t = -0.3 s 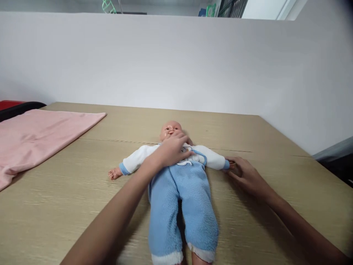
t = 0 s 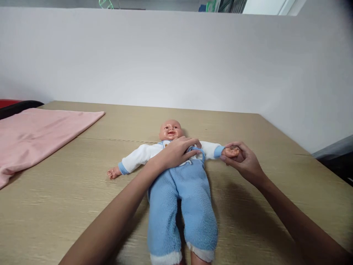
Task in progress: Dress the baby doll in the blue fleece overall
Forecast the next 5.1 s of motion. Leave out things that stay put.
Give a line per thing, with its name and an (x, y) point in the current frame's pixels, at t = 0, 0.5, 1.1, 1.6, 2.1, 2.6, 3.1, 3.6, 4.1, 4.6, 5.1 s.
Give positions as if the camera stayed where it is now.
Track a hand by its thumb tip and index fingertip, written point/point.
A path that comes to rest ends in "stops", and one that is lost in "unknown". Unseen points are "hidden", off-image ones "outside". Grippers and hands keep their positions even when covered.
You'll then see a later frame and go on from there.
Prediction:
left hand: (201, 152)/(200, 151) (200, 145)/(197, 144) (194, 143)/(191, 143) (192, 144)/(193, 141) (186, 145)/(191, 142) (185, 145)/(191, 144) (188, 145)/(191, 141) (158, 163)/(157, 165) (159, 163)/(155, 168) (155, 155)/(154, 157) (163, 219)/(152, 188)
right hand: (220, 157)/(225, 149) (200, 158)/(196, 154) (205, 146)/(205, 150) unknown

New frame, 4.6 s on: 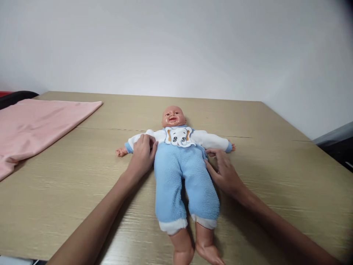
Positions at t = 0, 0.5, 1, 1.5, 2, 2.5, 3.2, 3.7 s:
left hand: (156, 142)/(154, 145) (166, 200)/(153, 172) (158, 228)/(150, 192) (159, 225)/(151, 195) (184, 204)/(186, 203) (175, 203)/(184, 200) (172, 214)/(177, 211) (176, 214)/(174, 219)
right hand: (204, 160)/(205, 154) (203, 200)/(199, 185) (213, 216)/(197, 208) (198, 208)/(196, 213) (199, 209)/(195, 213) (197, 214)/(191, 204) (202, 219)/(200, 220) (212, 228)/(208, 241)

